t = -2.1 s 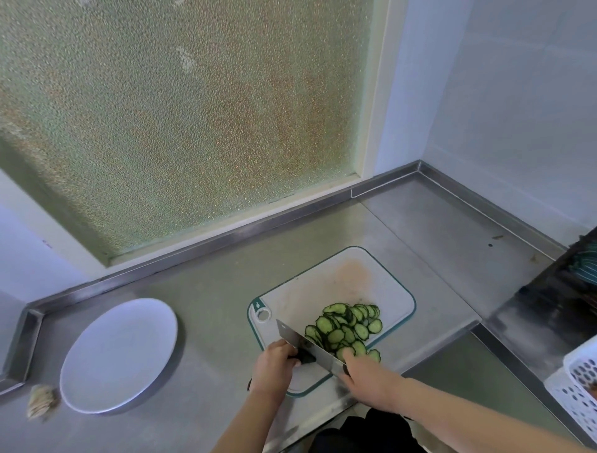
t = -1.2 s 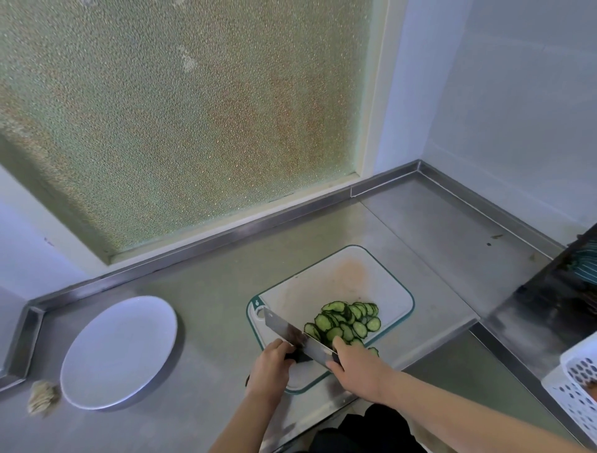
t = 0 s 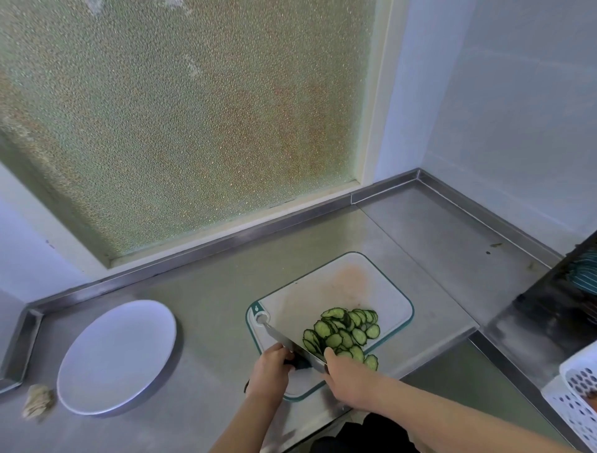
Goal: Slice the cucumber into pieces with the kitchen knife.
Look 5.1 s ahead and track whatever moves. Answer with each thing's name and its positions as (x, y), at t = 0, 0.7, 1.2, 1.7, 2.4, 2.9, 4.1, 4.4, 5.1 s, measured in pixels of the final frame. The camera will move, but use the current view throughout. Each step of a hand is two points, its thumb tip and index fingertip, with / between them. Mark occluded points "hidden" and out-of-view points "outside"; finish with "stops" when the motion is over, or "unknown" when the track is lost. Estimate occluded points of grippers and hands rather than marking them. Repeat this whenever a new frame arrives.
kitchen knife: (298, 347) (296, 348) (301, 335) (302, 344) (298, 347) (299, 348) (302, 336) (301, 333) (305, 346)
right hand: (328, 371)/(325, 361) (324, 368)/(327, 362) (322, 357)/(332, 355) (326, 361)/(334, 356) (323, 364)/(327, 355) (326, 371)/(329, 368) (324, 354)/(332, 352) (324, 349)/(333, 349) (332, 364)/(339, 350)

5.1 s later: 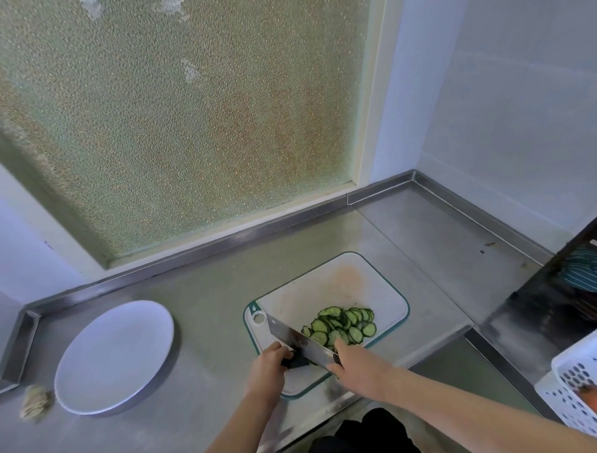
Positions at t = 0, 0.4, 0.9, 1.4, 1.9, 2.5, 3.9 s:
right hand: (329, 361)/(335, 347) (329, 362)/(335, 348) (318, 360)/(324, 353) (326, 363)/(333, 360) (324, 364)/(328, 357) (328, 364)/(334, 363) (324, 358)/(329, 350)

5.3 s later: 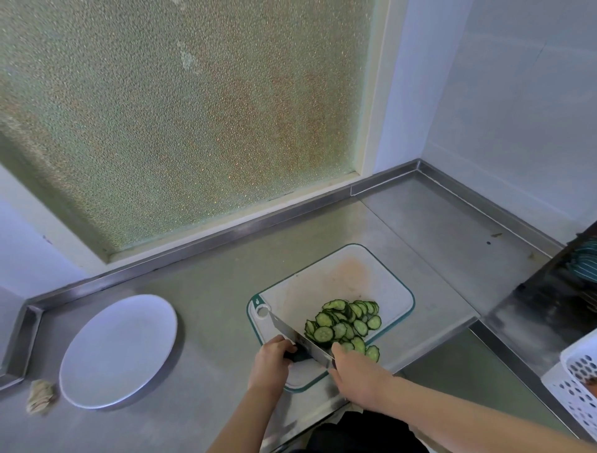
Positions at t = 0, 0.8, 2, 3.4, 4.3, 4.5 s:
kitchen knife: (303, 341) (301, 341) (302, 337) (302, 342) (289, 332) (291, 326)
right hand: (331, 365)/(332, 361) (326, 365)/(330, 355) (326, 356)/(334, 353) (326, 364)/(329, 359) (313, 350)/(319, 340) (310, 345)/(318, 341)

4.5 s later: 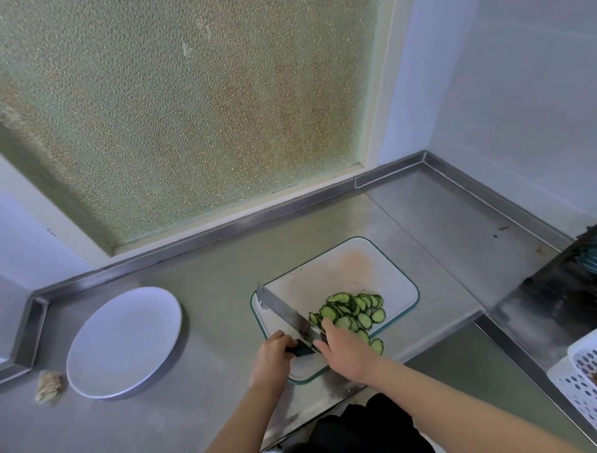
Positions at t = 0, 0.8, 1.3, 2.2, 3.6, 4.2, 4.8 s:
kitchen knife: (295, 319) (299, 329) (296, 330) (296, 331) (301, 333) (290, 329) (302, 338)
right hand: (314, 338)/(322, 334) (323, 351)/(330, 347) (320, 353)/(325, 347) (319, 355)/(325, 352) (327, 353)/(333, 348) (312, 351)/(317, 337) (325, 362)/(330, 357)

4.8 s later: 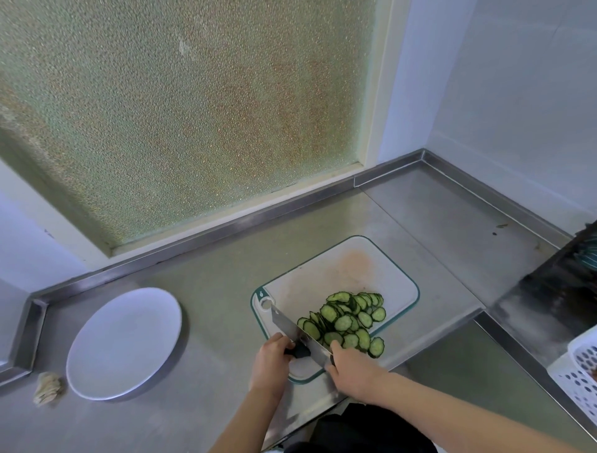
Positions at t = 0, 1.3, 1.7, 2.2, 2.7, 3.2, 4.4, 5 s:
kitchen knife: (302, 337) (298, 327) (296, 333) (289, 329) (297, 335) (291, 329) (293, 329) (296, 335)
right hand: (326, 361)/(331, 356) (321, 348)/(331, 347) (320, 353)/(326, 350) (314, 348)/(318, 338) (327, 358)/(327, 348) (316, 351)/(321, 337) (316, 349)/(323, 343) (319, 358)/(326, 355)

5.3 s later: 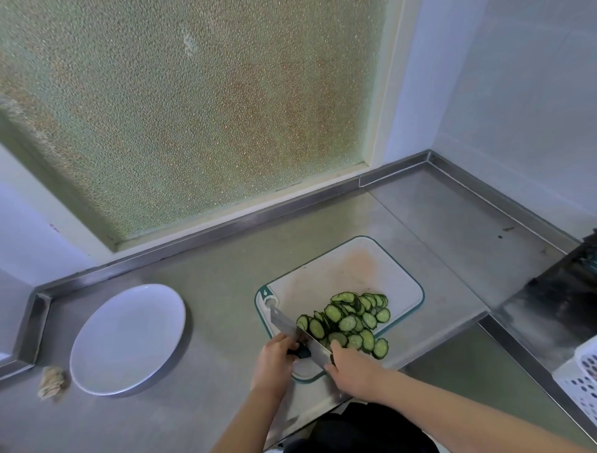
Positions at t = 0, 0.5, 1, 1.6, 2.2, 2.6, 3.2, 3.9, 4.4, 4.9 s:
kitchen knife: (302, 336) (293, 328) (302, 322) (302, 331) (295, 334) (287, 330) (283, 330) (300, 319) (296, 333) (290, 333)
left hand: (289, 361)/(298, 350) (291, 362)/(297, 354) (292, 359)/(297, 351) (287, 360)/(293, 354) (287, 361)/(291, 359) (290, 364)/(296, 360) (289, 367)/(298, 358) (287, 366)/(290, 364) stops
right hand: (325, 361)/(332, 357) (317, 349)/(324, 345) (322, 345)/(333, 346) (326, 353)/(338, 353) (320, 355)/(325, 341) (312, 354)/(318, 336) (309, 354)/(316, 343) (318, 338)/(324, 337) (320, 354)/(331, 355) (316, 356)/(319, 340)

